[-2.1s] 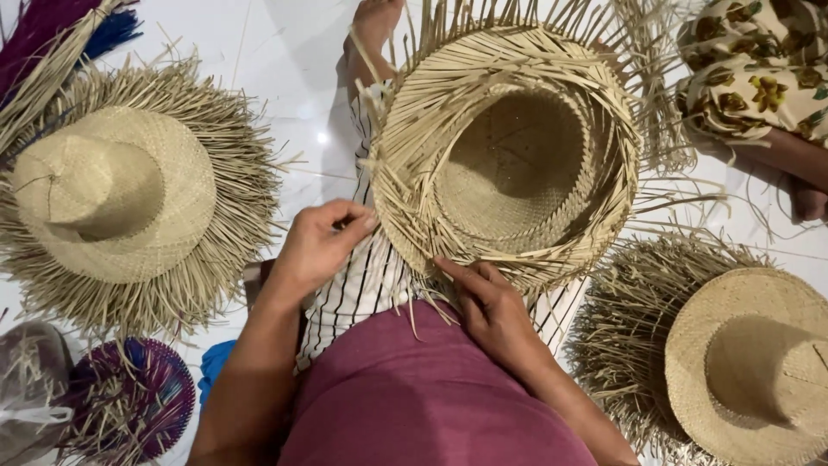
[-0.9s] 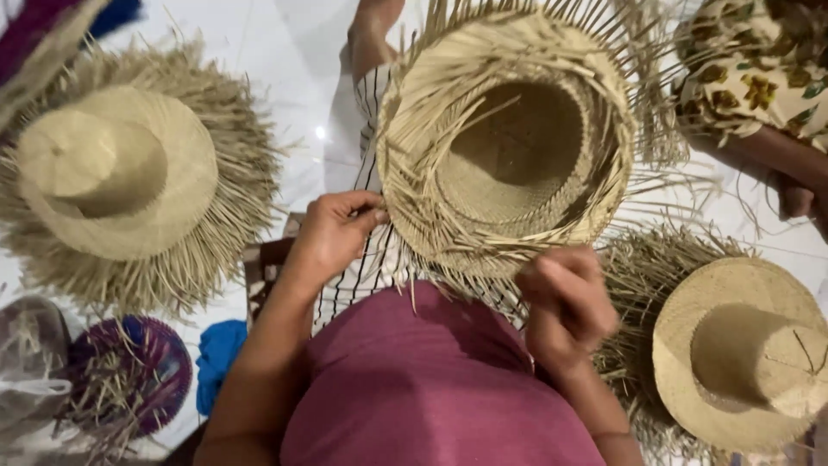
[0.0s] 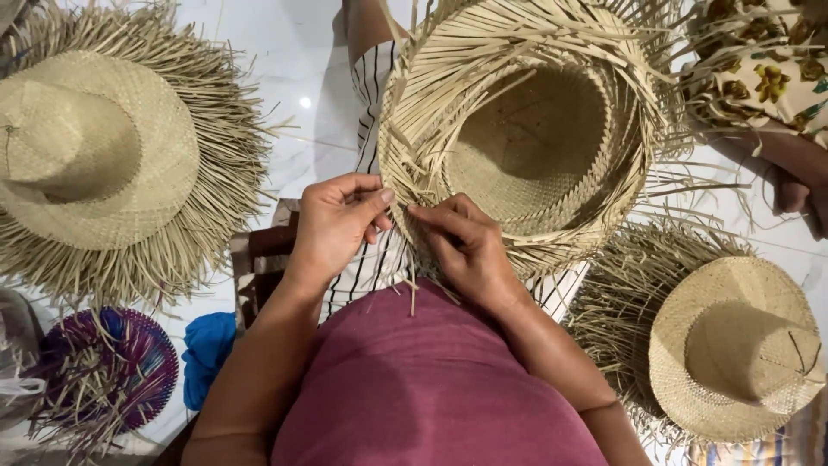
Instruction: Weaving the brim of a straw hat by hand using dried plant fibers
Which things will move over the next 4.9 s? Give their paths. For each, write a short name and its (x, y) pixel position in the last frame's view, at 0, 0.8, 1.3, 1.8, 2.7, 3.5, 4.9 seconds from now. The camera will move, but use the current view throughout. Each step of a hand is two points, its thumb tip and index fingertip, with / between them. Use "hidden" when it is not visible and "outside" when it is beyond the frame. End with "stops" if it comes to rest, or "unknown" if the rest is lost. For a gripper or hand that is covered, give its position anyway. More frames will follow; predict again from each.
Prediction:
unfinished woven straw hat: (517, 129) (513, 134) (515, 136) (523, 142) (518, 145) stops
left hand: (388, 192)/(389, 184) (382, 201)/(391, 191) (385, 207)/(396, 192) (350, 254)/(371, 224) (329, 221)/(336, 217) (376, 223)/(374, 216) (382, 206)/(381, 201)
right hand: (430, 229)/(412, 213) (426, 228)/(407, 214) (422, 227)/(412, 216) (416, 215)/(412, 211) (411, 221)/(407, 212) stops

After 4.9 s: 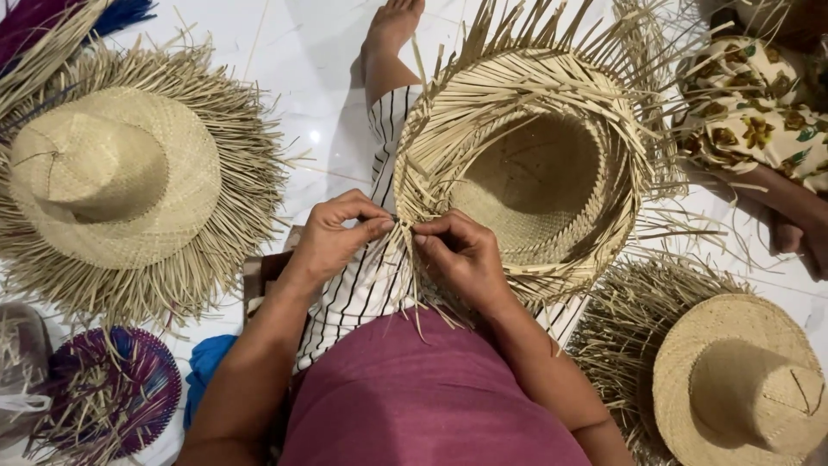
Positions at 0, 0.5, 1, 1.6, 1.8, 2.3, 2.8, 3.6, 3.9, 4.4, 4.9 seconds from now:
left hand: (391, 227)/(390, 222) (395, 224)/(391, 219) (360, 211)/(350, 206) (394, 224)/(392, 218) (395, 224)/(396, 219) (399, 223)/(398, 213) (404, 221)/(400, 215) (397, 233)/(402, 218) (351, 287)/(347, 271) (385, 233)/(398, 231) (361, 292)/(365, 301)
right hand: (418, 241)/(416, 230) (418, 243)/(414, 232) (434, 252)/(416, 228) (485, 290)/(461, 260) (517, 302)/(511, 291) (438, 254)/(421, 238) (435, 251)/(422, 238) (425, 248)/(414, 240) (421, 241)/(415, 232) stops

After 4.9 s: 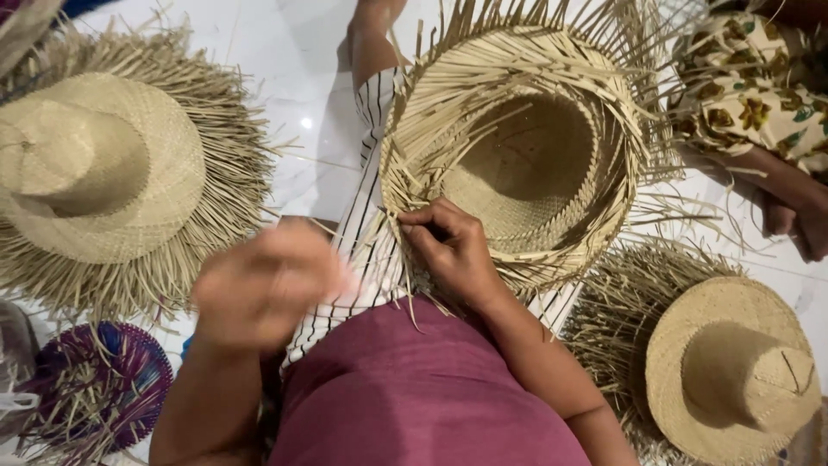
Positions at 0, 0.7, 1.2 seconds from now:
left hand: (346, 282)/(351, 292) (376, 223)/(375, 219) (368, 215)/(368, 208)

